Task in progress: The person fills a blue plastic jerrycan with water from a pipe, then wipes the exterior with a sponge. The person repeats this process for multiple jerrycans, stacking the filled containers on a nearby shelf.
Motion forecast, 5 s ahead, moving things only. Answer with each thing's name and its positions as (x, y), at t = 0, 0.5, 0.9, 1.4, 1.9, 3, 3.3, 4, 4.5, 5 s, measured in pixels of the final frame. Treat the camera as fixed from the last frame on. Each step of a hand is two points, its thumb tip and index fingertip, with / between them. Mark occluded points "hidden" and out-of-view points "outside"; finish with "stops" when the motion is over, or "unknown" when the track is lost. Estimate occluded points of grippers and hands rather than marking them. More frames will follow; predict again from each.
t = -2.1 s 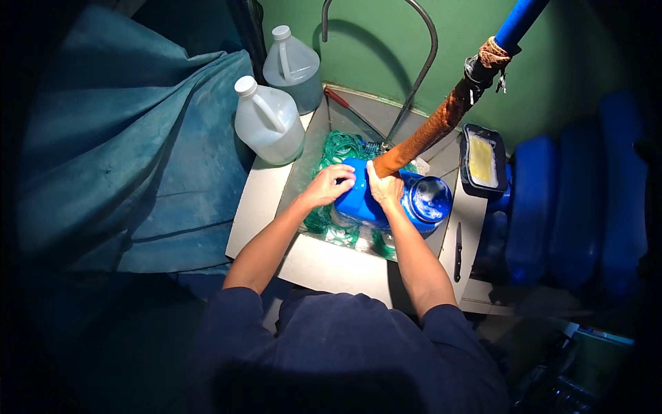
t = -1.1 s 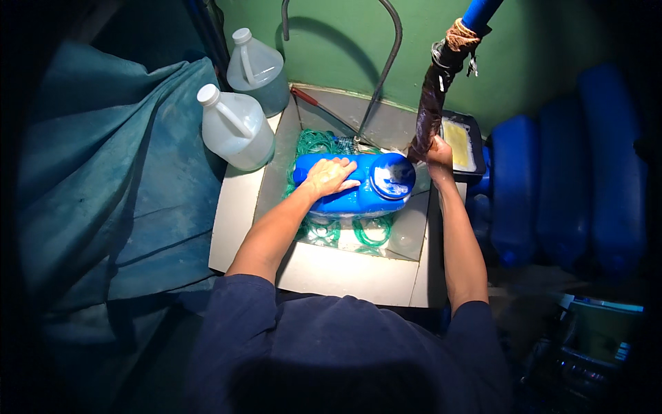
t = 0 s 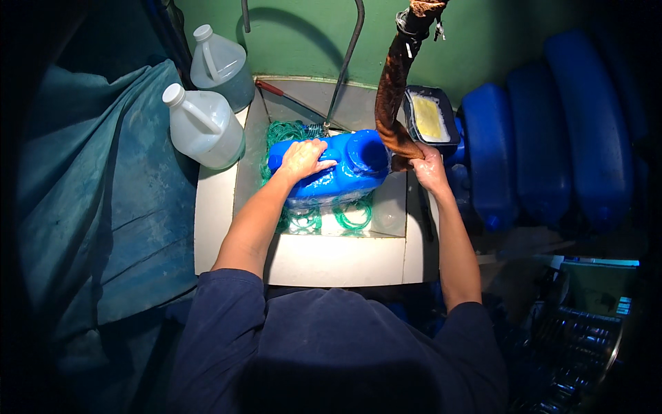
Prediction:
blue plastic jerrycan: (329, 171) (326, 174) (325, 175) (348, 193) (327, 180) (328, 184) (324, 179) (326, 180) (331, 164) (331, 179)
blue hose with orange cloth sleeve: (391, 88) (370, 101) (401, 99) (367, 84) (380, 86) (371, 85) (388, 93) (374, 89) (369, 90) (393, 88)
blue screw cap: (369, 153) (371, 152) (370, 156) (372, 158) (374, 160) (367, 177) (356, 216) stops
translucent white inner lid: hidden hidden hidden hidden hidden hidden (357, 154) (373, 160) hidden hidden
left hand: (336, 165)/(319, 153) (332, 142)/(318, 145) (339, 167)/(322, 160) (354, 201)/(352, 186) (324, 179)/(316, 166) (330, 181)/(319, 169) (328, 170)/(321, 154) (328, 175)/(320, 165) (255, 170)/(246, 162) (347, 153)/(320, 149)
right hand: (411, 163)/(403, 150) (318, 184)/(314, 177) (378, 172)/(387, 170) (284, 142)/(292, 150) (332, 151)/(335, 149) (343, 143)/(351, 142) (356, 182)/(360, 170) (391, 147)/(390, 137) (391, 144)/(384, 131) (343, 136)/(361, 122)

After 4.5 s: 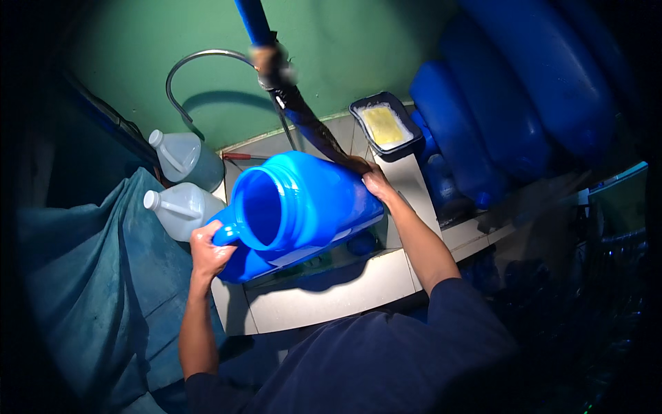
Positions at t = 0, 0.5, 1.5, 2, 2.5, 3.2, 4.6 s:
blue plastic jerrycan: (300, 212) (309, 223) (318, 215) (366, 188) (382, 215) (372, 229) (373, 198)
blue hose with orange cloth sleeve: (312, 129) (240, 189) (233, 176) (216, 160) stops
left hand: (237, 240)/(228, 235) (313, 196)/(291, 200) (306, 159)/(291, 137) (302, 205)/(310, 200) (319, 224)/(312, 231) (293, 167)/(318, 177) (290, 185)/(309, 175)
right hand: (359, 167)/(348, 157) (290, 188)/(302, 170) (326, 227)/(331, 208) (412, 168)/(386, 140) (430, 211)/(409, 167) (433, 218)/(415, 169) (477, 320)/(512, 231)

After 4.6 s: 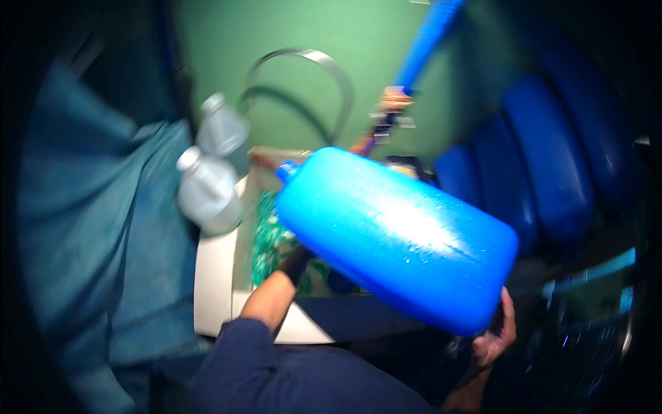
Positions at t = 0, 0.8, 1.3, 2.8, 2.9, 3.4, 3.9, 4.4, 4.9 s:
blue plastic jerrycan: (398, 238) (373, 217) (336, 239) (334, 247) (325, 248) (371, 223) (429, 249) (418, 235) (404, 218)
blue hose with orange cloth sleeve: (370, 140) (370, 140) (369, 159) (364, 163) (363, 164) (374, 152) stops
left hand: (312, 202)/(331, 201) (266, 215)/(272, 215) (335, 249)/(316, 229) (330, 236)/(313, 218) (332, 231)/(315, 210) (372, 204)/(344, 176) (411, 208)/(379, 178) (325, 185)/(331, 169) (341, 223)/(355, 226)
right hand: (476, 339)/(503, 284) (483, 290)/(482, 271) (354, 180)/(351, 176) (309, 186)/(313, 186) (307, 195)/(316, 197) (465, 230)/(448, 220) (469, 279)/(460, 269) (487, 314)/(482, 298) (470, 299)/(511, 227)

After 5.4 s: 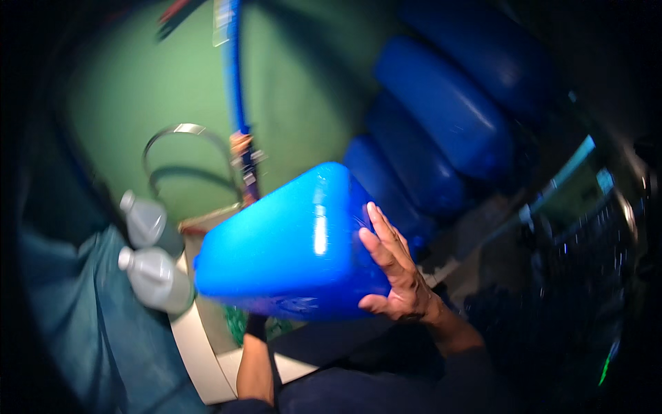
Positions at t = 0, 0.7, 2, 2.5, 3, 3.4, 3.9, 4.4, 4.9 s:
blue plastic jerrycan: (300, 248) (191, 311) (193, 352) (194, 353) (195, 364) (197, 353) (174, 344) (165, 353) (166, 337)
translucent white inner lid: hidden (275, 257) (275, 257) (273, 259) (267, 274) (258, 276) (263, 272) (184, 306) (171, 308)
left hand: (255, 266)/(266, 267) (165, 320)/(166, 316) (146, 376)/(127, 352) (114, 378)/(102, 360) (108, 385)/(98, 368) (127, 373)/(115, 361) (135, 338)/(130, 334) (163, 332)/(141, 315) (196, 356)/(151, 324)
right hand: (365, 306)/(367, 229) (254, 261)/(244, 259) (230, 312)/(248, 316) (275, 283)/(272, 277) (265, 274)/(269, 268) (266, 275)/(264, 272) (254, 263)/(254, 262) (232, 309)/(208, 313) (219, 337)/(198, 313)

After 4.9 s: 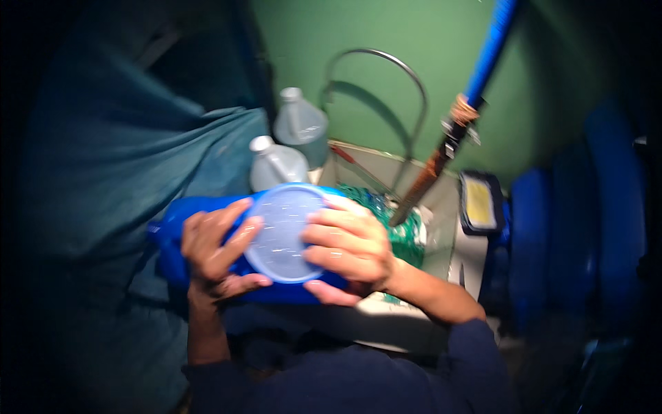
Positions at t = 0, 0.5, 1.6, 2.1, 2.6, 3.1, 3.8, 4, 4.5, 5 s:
blue plastic jerrycan: (259, 248) (286, 252) (290, 244) (294, 244) (288, 250) (290, 256) (422, 337) (437, 336) (454, 361) (464, 376)
blue screw cap: (398, 283) (399, 283) (386, 221) (392, 232) (422, 247) (293, 205) (485, 321) (495, 306) (516, 341) (526, 336)
translucent white inner lid: (290, 233) (321, 223) (316, 220) (289, 222) (287, 217) hidden hidden hidden hidden hidden
left hand: (275, 285)/(252, 225) (215, 258)/(201, 204) (216, 226)/(200, 194) (213, 207)/(198, 187) (215, 230)/(202, 206) (225, 217)/(215, 189) (428, 305)/(431, 270) (436, 305)/(436, 280) (468, 330)/(462, 316) (477, 354)/(477, 334)
right hand: (316, 287)/(314, 253) (375, 293)/(380, 293) (366, 231)/(371, 222) (376, 244)/(377, 237) (427, 222)/(422, 209) (287, 177)/(303, 165) (453, 351)/(497, 289) (455, 329)/(514, 279) (488, 369)/(528, 311) (509, 358)/(558, 308)

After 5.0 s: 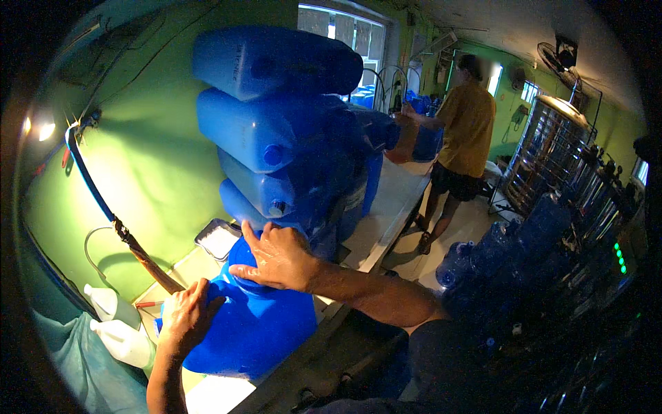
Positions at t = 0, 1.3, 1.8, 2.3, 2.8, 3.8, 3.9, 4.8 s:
blue plastic jerrycan: (248, 321) (244, 315) (245, 320) (252, 314) (432, 230) (376, 92) (372, 95) hidden
blue screw cap: (257, 261) (265, 246) (271, 245) (288, 245) (342, 172) (398, 101) (390, 102) hidden
left hand: (221, 303)/(205, 295) (236, 289)/(221, 284) (236, 293)/(223, 275) (183, 325)/(180, 310) (257, 310)/(246, 283) (250, 288)/(236, 259) (252, 289)/(236, 261) (277, 295)/(266, 266)
right hand: (242, 282)/(252, 227) (268, 313)/(285, 261) (257, 270)/(265, 235) (231, 313)/(224, 300) (501, 230)/(511, 194) (406, 111)/(413, 91) (398, 112)/(405, 93) (404, 172)/(415, 161)

